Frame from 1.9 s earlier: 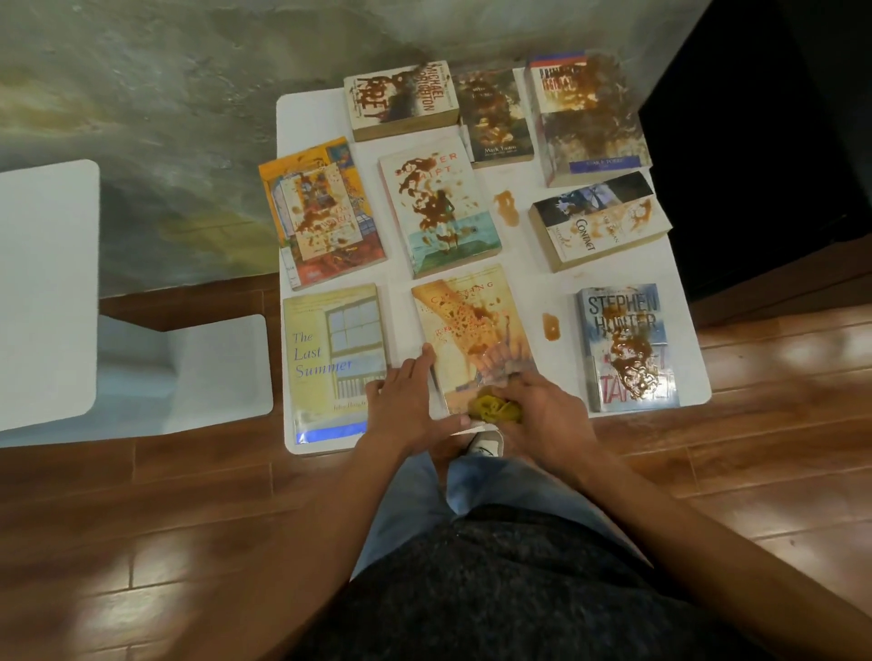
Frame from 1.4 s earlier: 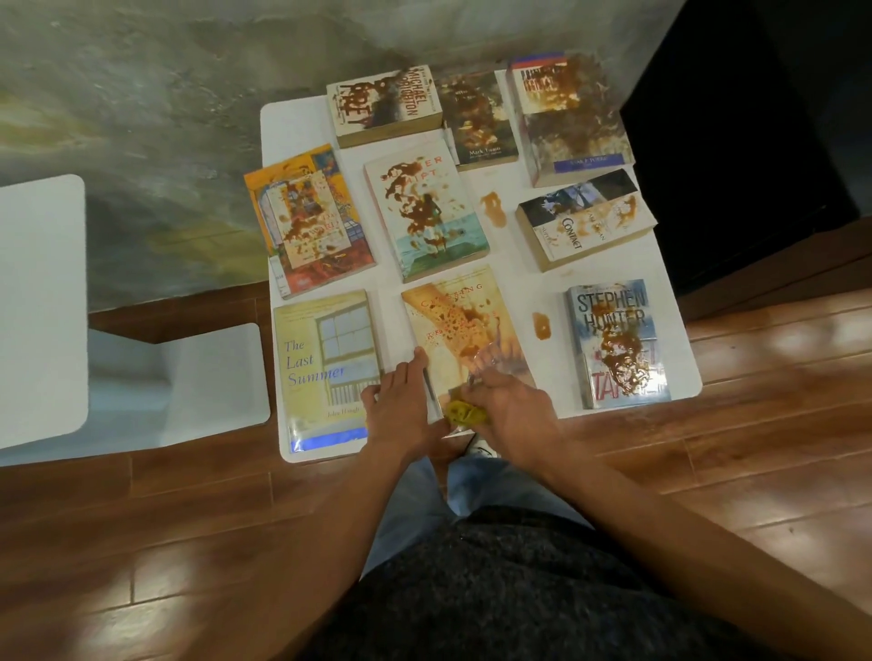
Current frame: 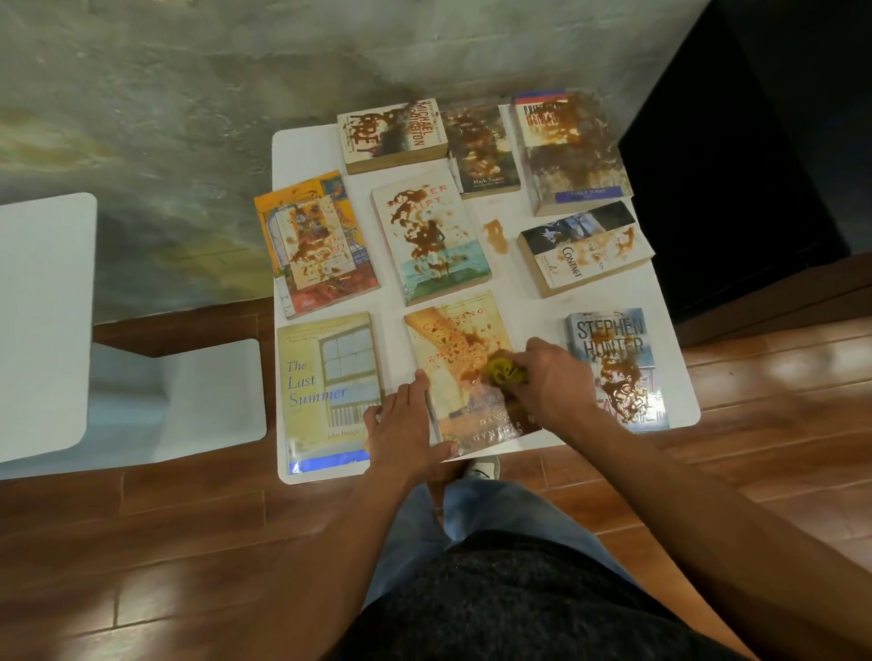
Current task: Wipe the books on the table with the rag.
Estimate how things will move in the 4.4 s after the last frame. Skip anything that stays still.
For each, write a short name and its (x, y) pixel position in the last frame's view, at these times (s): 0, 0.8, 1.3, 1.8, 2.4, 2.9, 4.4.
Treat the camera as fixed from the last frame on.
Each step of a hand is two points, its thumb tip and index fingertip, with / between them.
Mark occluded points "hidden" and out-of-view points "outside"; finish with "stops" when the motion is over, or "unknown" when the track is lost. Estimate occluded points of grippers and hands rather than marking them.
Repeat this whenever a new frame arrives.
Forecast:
yellow-green rag: (505, 371) (506, 365) (499, 387) (500, 371) (479, 365) (493, 369) (452, 394)
right hand: (502, 377)/(504, 361) (501, 371)/(506, 359) (496, 397)/(501, 380) (494, 377)/(503, 372) (476, 372)/(487, 365) (481, 378)/(497, 363) (448, 395)/(459, 384)

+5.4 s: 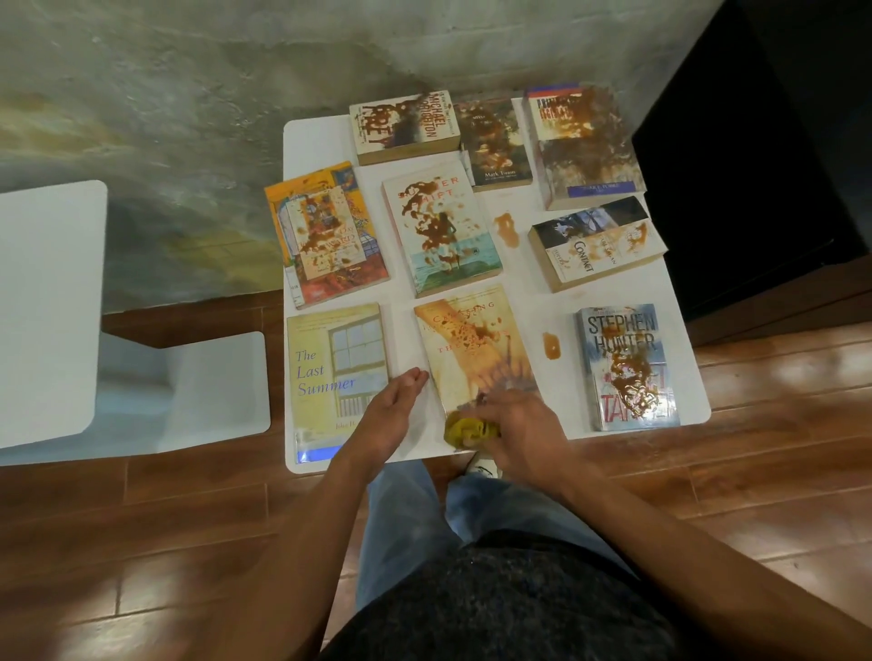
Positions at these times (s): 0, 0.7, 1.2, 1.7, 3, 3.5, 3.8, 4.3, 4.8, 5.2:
yellow-green rag: (469, 431) (514, 357) (508, 332) (502, 336) (506, 322) (491, 327) (492, 307) (485, 328) (486, 316) (493, 309)
left hand: (418, 371)/(420, 364) (464, 421)/(426, 369) stops
right hand: (472, 443)/(460, 419) (521, 363)/(521, 344) (521, 338)/(513, 327) (518, 341)/(513, 332) (498, 325)/(519, 328) (484, 337)/(505, 334) (482, 316)/(509, 320) (479, 342)/(500, 335) (489, 327)/(495, 314) (493, 316)/(502, 303)

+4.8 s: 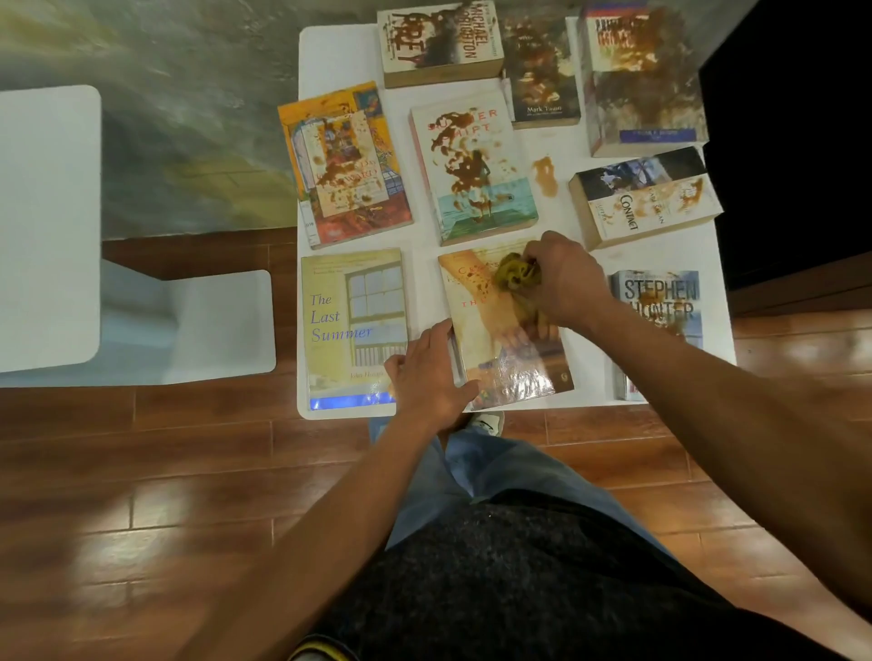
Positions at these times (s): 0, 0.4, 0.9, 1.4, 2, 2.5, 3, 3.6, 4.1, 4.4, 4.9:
yellow-green rag: (516, 273) (524, 265) (462, 269) (505, 250) (481, 254) (547, 230) (463, 254) (456, 248) (459, 264) (463, 295) (482, 374)
left hand: (479, 375)/(448, 319) (479, 376)/(448, 320) (479, 376)/(447, 318) (479, 376)/(447, 319) (479, 377)/(447, 320) (484, 371)/(447, 320) (483, 377)/(450, 318) (480, 382)/(449, 316) (480, 370)/(447, 316) (457, 373)/(435, 313) (437, 348)/(435, 311)
right hand: (519, 285)/(526, 270) (524, 273)/(534, 259) (460, 282)/(472, 262) (504, 264)/(521, 245) (479, 263)/(500, 242) (544, 245)/(557, 218) (467, 271)/(466, 246) (479, 258)/(456, 240) (469, 286)/(458, 273) (481, 315)/(463, 305) (491, 389)/(482, 375)

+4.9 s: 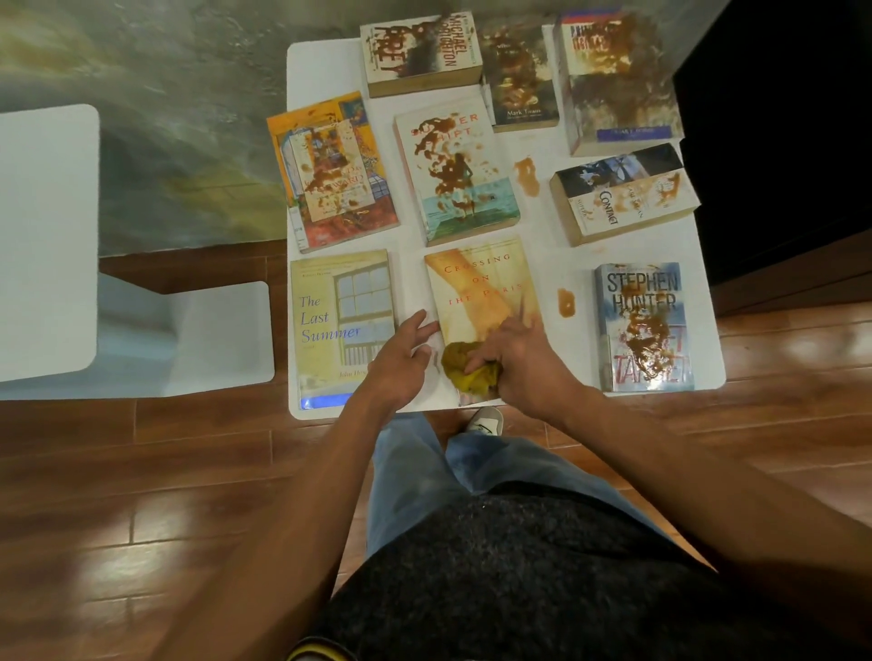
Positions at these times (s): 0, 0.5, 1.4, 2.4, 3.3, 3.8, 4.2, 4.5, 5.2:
yellow-green rag: (469, 368) (494, 378) (480, 273) (505, 230) (536, 380) (546, 367) (545, 365) (548, 363) (468, 346)
cream and orange book, Crossing on the Paris: (488, 319) (488, 319) (488, 319) (488, 319) (488, 319) (487, 323) (492, 321) (495, 319) (375, 327)
left hand: (424, 343)/(422, 308) (429, 341)/(425, 309) (427, 318)/(427, 307) (429, 320)/(442, 314) (446, 317)/(435, 314) (434, 315)/(463, 348) (434, 314)/(477, 349) (459, 301)/(467, 332) (329, 313)/(348, 335)
right hand: (478, 382)/(469, 369) (499, 384)/(485, 372) (503, 282)/(481, 271) (530, 238)/(507, 231) (567, 386)/(539, 377) (561, 355)/(540, 352) (556, 347)/(532, 348) (561, 347)/(536, 345) (480, 336)/(460, 326)

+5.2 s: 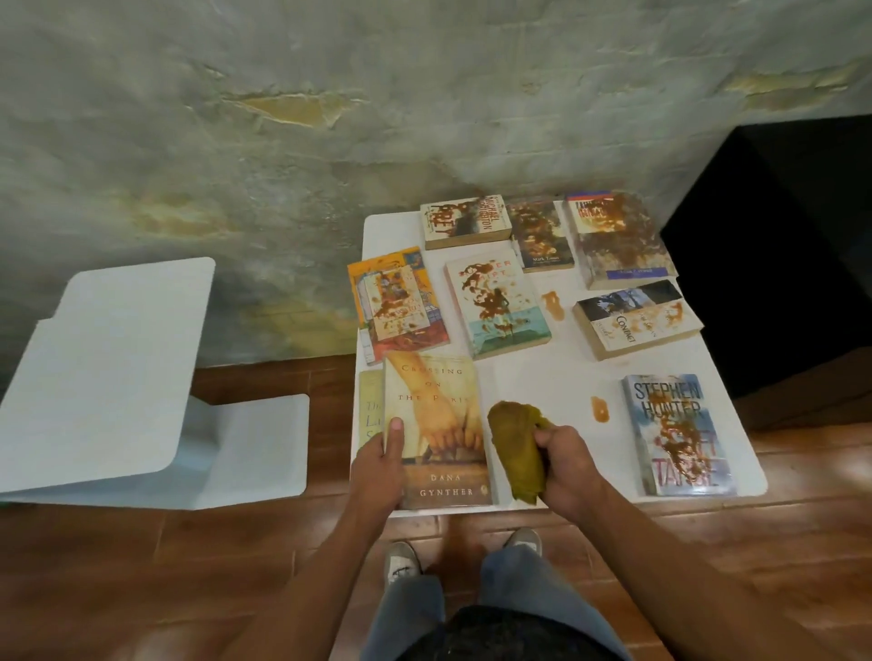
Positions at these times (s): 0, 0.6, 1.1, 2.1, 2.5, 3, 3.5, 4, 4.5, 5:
yellow-green rag: (518, 447) (466, 456) (443, 459) (440, 458) (467, 463) (485, 470) (670, 514) (793, 510) (772, 470) (739, 472)
cream and orange book, Crossing on the Paris: (435, 428) (403, 430) stops
left hand: (401, 414)/(410, 436) (356, 424)/(366, 448) (368, 433)/(366, 447) (359, 441)/(364, 466) (368, 435)/(364, 430) (430, 411)/(432, 394) (591, 435)/(589, 417) (674, 447)/(650, 419) (677, 477)/(642, 418) (687, 475)/(647, 405)
right hand: (528, 437)/(509, 429) (485, 442)/(467, 433) (461, 443)/(446, 434) (459, 440)/(444, 438) (484, 456)/(471, 449) (505, 435)/(481, 432) (692, 478)/(668, 457) (786, 482)/(776, 464) (754, 477)/(770, 462) (727, 483)/(727, 453)

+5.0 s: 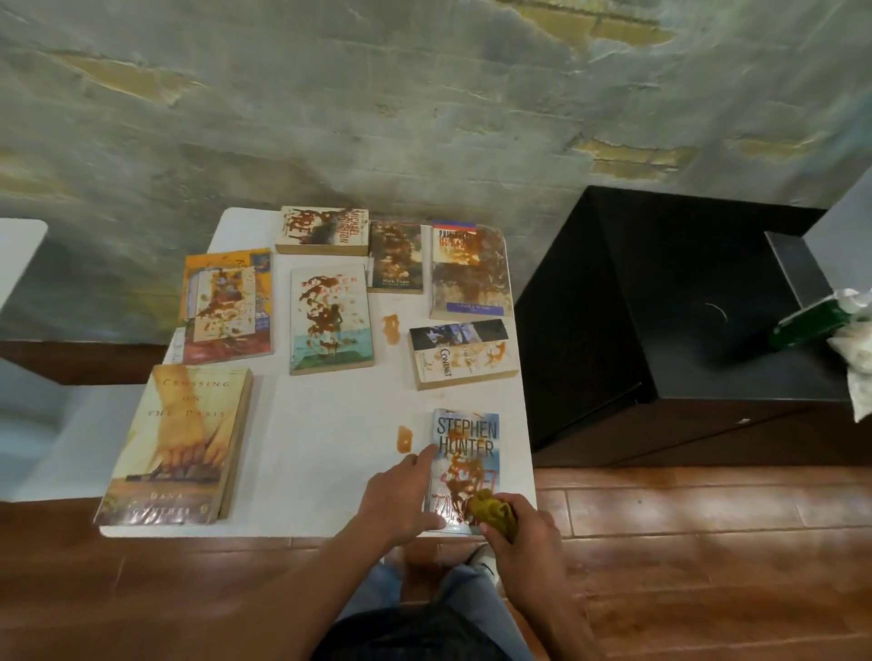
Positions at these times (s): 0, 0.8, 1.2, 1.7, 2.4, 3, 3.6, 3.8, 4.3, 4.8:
yellow-green rag: (493, 514) (479, 518) (485, 517) (467, 517) (466, 510) (478, 509) (458, 518) (455, 507) (449, 498) (449, 509)
right hand: (481, 524)/(489, 495) (480, 525)/(468, 505) (484, 525)/(478, 511) (468, 523)/(463, 503) (477, 516)/(469, 499) (478, 514)/(474, 497) (459, 519)/(455, 500) (459, 515)/(457, 492) (449, 506)/(457, 483) (450, 515)/(455, 493)

